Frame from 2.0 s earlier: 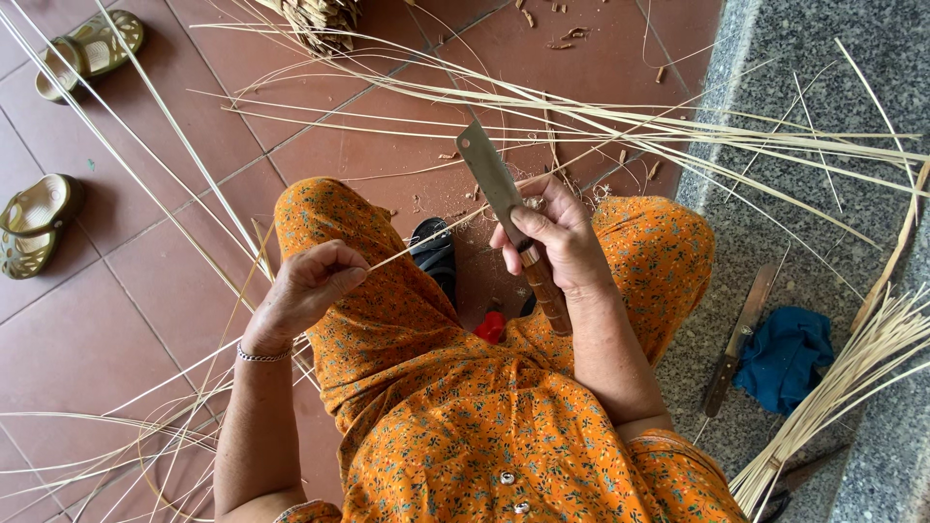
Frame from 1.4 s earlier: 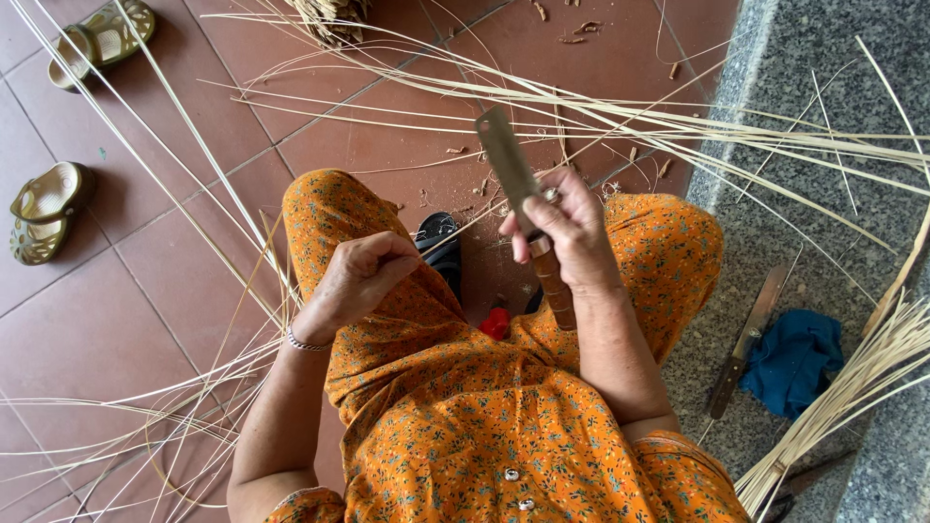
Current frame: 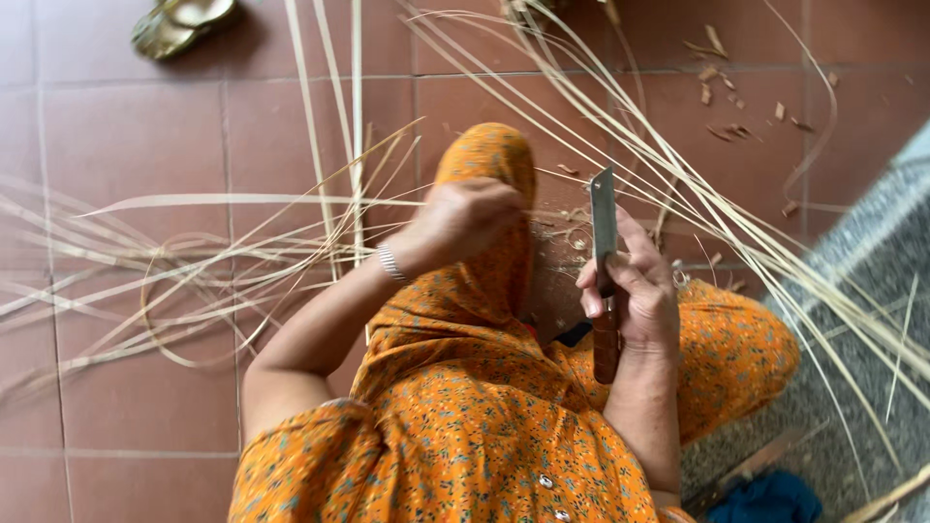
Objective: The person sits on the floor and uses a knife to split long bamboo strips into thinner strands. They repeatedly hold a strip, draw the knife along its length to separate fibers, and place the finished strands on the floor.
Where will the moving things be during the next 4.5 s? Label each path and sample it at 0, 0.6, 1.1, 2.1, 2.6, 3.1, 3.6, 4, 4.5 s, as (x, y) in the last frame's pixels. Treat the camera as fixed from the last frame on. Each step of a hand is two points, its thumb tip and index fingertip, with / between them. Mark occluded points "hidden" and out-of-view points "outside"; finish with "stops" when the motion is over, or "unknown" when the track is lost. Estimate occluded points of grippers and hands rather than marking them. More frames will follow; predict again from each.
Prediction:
broad-bladed knife with brown wooden handle: (604, 276) (743, 286) (742, 261) (759, 312) (800, 328) (795, 324) (789, 294) (707, 276) (657, 269)
long thin bamboo strip: (349, 200) (299, 155) hidden hidden hidden hidden hidden hidden hidden
long thin bamboo strip: hidden hidden hidden hidden (673, 156) (697, 178) (789, 82) (651, 192) (710, 221)
left hand: (510, 213)/(513, 204) (273, 167)/(261, 171) unknown
right hand: (621, 260)/(613, 211) (793, 234)/(783, 211) (774, 224)/(761, 217) (796, 291)/(796, 272) (845, 323)/(846, 300) (840, 322)/(839, 297) (824, 282)/(831, 248) (735, 259)/(738, 211) (664, 251)/(671, 218)

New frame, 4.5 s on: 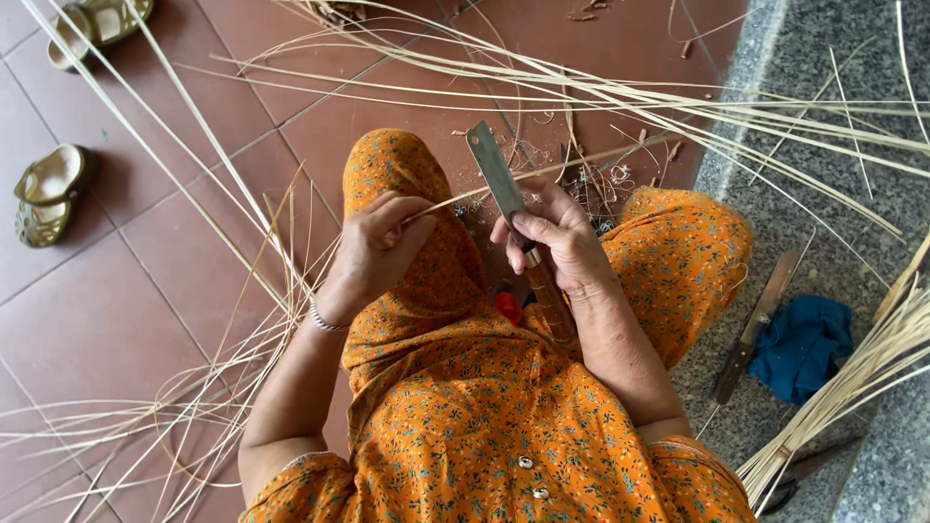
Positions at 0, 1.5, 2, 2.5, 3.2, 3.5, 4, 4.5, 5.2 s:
broad-bladed knife with brown wooden handle: (523, 237) (504, 248) (547, 231) (579, 220) (558, 228) (580, 219) (533, 234) (540, 227) (585, 212)
long thin bamboo strip: (538, 173) (585, 137) (598, 148) (616, 151) (644, 134) (620, 151) (628, 151) (615, 165) (578, 188)
left hand: (429, 222)/(429, 210) (448, 228)/(449, 223) (409, 243)/(415, 245) (371, 245)/(379, 248) (447, 233)/(450, 235) (429, 239)/(432, 248) (468, 242)/(473, 242) (456, 252)/(462, 258) (430, 262)/(436, 264)
right hand: (518, 218)/(510, 185) (505, 230)/(494, 202) (555, 211)/(543, 183) (587, 201)/(583, 171) (557, 215)/(553, 184) (577, 207)/(577, 177) (533, 217)/(532, 192) (543, 213)/(540, 213) (580, 194)/(576, 198)

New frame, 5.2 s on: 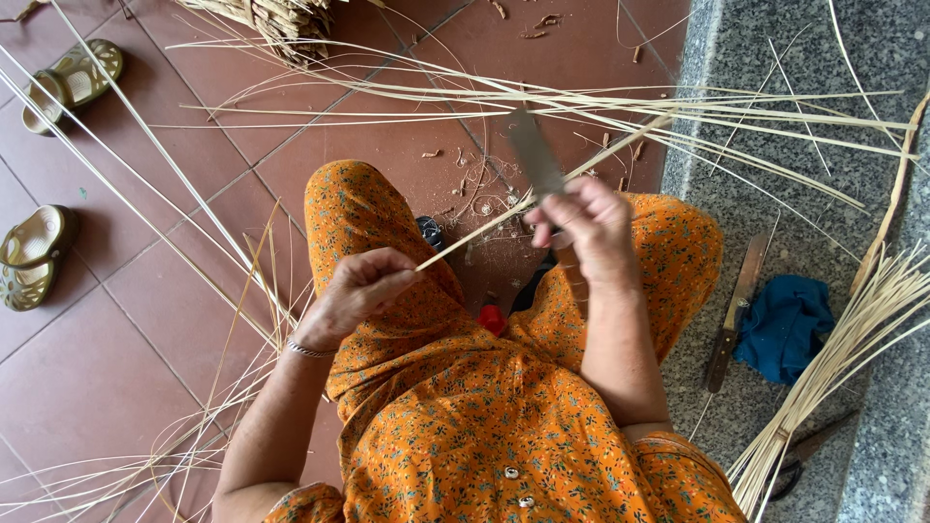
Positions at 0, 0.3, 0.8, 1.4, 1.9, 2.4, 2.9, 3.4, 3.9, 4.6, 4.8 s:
broad-bladed knife with brown wooden handle: (554, 215) (531, 232) (557, 196) (721, 185) (507, 259) (519, 242) (515, 247) (545, 226) (611, 203) (574, 210) (580, 211)
long thin bamboo strip: (545, 193) (510, 166) (516, 179) (443, 129) (573, 121) (575, 158) (571, 162) (538, 193) (505, 216) (560, 172) (568, 169)
left hand: (410, 279)/(417, 280) (402, 268)/(407, 266) (399, 276)/(402, 272) (350, 255)/(359, 251) (442, 247)/(449, 247) (437, 262)/(440, 256) (442, 257)/(446, 245) (417, 276)/(422, 264) (394, 280)/(399, 271) (448, 241)/(448, 229) (450, 211)/(448, 216)
right hand: (547, 199)/(544, 203) (536, 219)/(543, 165) (550, 186)/(557, 156) (742, 160)/(783, 133) (508, 240)/(489, 195) (516, 224)/(511, 206) (511, 226)/(506, 209) (541, 206)/(539, 194) (623, 173)/(622, 160) (587, 196)/(577, 151) (592, 199)/(581, 153)

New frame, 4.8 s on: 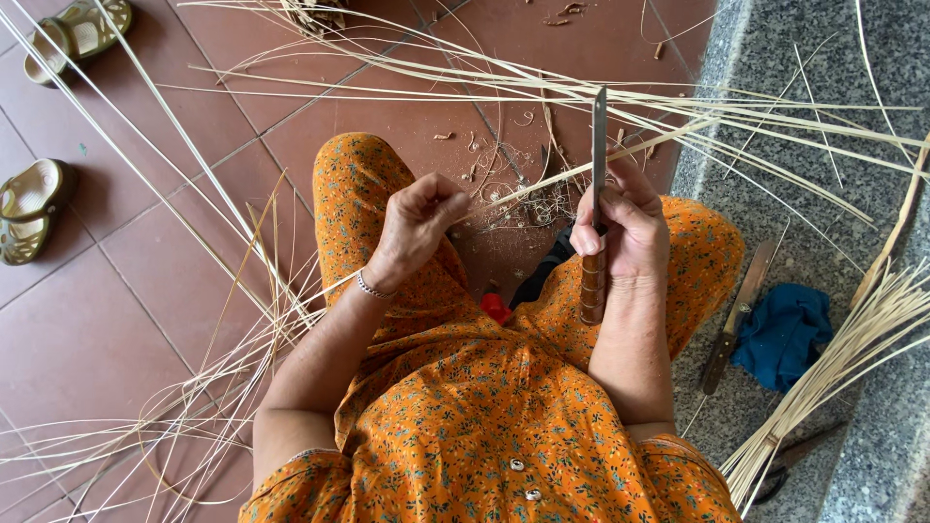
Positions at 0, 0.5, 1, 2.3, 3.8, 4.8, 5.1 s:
broad-bladed knife with brown wooden handle: (597, 209) (563, 226) (513, 255) (554, 224) (537, 234) (532, 240) (539, 234)
long thin bamboo strip: (589, 166) (546, 142) (514, 81) (472, 212) (401, 254) (426, 264) (420, 267)
left hand: (464, 199)/(461, 205) (446, 178)/(452, 193) (424, 170)/(424, 174) (447, 232)/(446, 232) (516, 251)/(493, 226) (492, 236)/(492, 229) (480, 241)/(486, 231)
right hand: (611, 197)/(603, 151) (573, 211)/(551, 155) (513, 245)/(498, 209) (555, 198)/(571, 151) (533, 219)/(534, 183) (532, 217)/(531, 176) (546, 209)/(557, 160)

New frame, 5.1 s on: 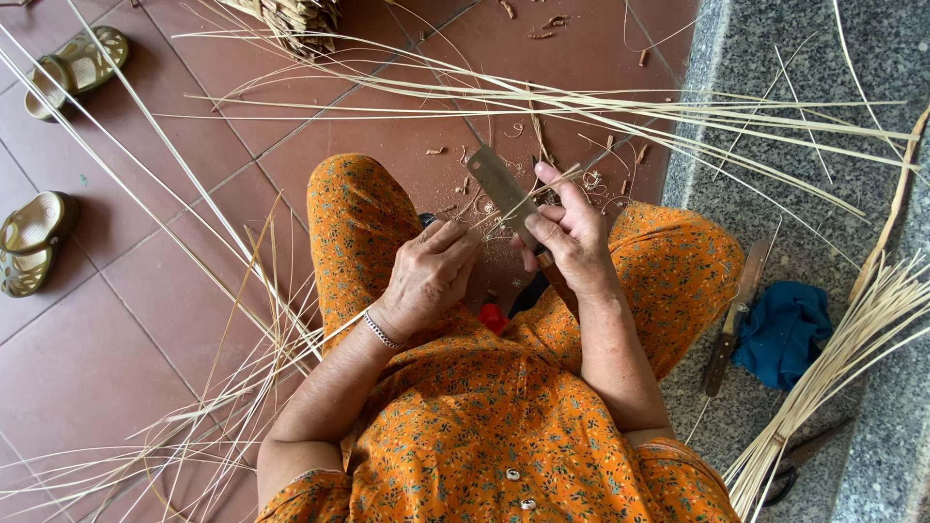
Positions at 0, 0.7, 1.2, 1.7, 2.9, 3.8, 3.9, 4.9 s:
broad-bladed knife with brown wooden handle: (530, 238) (549, 234) (549, 229) (564, 233) (538, 239) (542, 246) (528, 242) (510, 232)
long thin bamboo strip: (414, 276) (398, 272) (432, 238) (295, 269) (239, 99) (477, 58) (531, 75) (544, 158)
left hand: (471, 248)/(477, 238) (448, 250)/(447, 254) (391, 190)/(350, 139) (464, 214)/(463, 211) (430, 160)/(439, 147) (439, 196)/(439, 192) (444, 213)/(445, 206) (395, 271)/(398, 259)
right hand: (535, 213)/(544, 165) (556, 215)/(531, 176) (555, 210)/(538, 186) (563, 219)/(579, 141) (542, 218)/(526, 187) (547, 215)/(521, 163) (533, 226)/(508, 172) (504, 208)/(502, 189)

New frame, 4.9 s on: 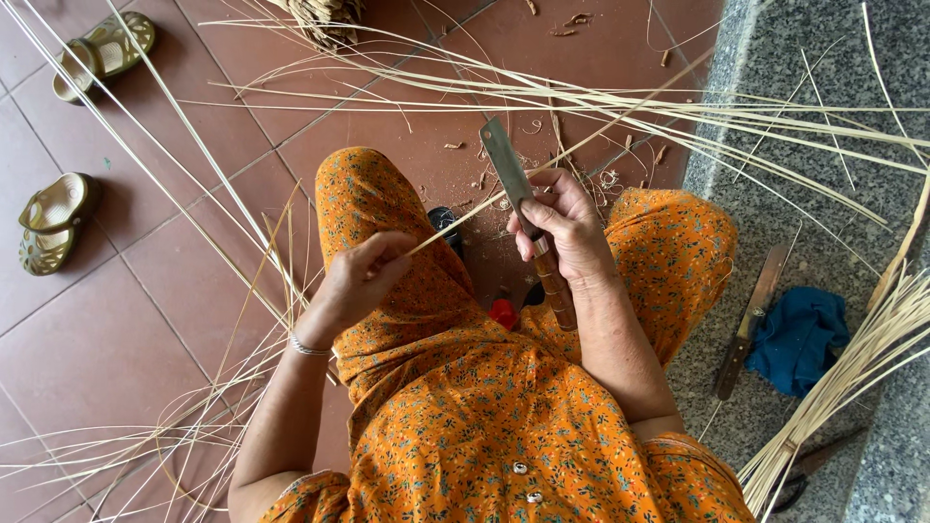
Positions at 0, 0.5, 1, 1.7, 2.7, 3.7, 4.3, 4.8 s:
broad-bladed knife with brown wooden handle: (529, 227) (492, 249) (537, 227) (514, 238) (536, 231) (552, 224) (566, 216) (565, 227)
long thin bamboo strip: (570, 151) (586, 137) (580, 152) (579, 146) (578, 176) (576, 181) (516, 205) (497, 214)
left hand: (408, 260)/(411, 248) (445, 240)/(445, 230) (404, 261)/(403, 256) (429, 255)/(427, 249) (390, 257)/(392, 250) (401, 261)/(400, 255) (371, 273)/(374, 255) (392, 260)/(397, 250)
right hand: (524, 201)/(523, 182) (489, 233)/(479, 213) (534, 205)/(529, 193) (507, 222)/(504, 210) (534, 209)/(528, 198) (554, 201)/(546, 196) (565, 195)/(559, 192) (561, 206)/(553, 198)

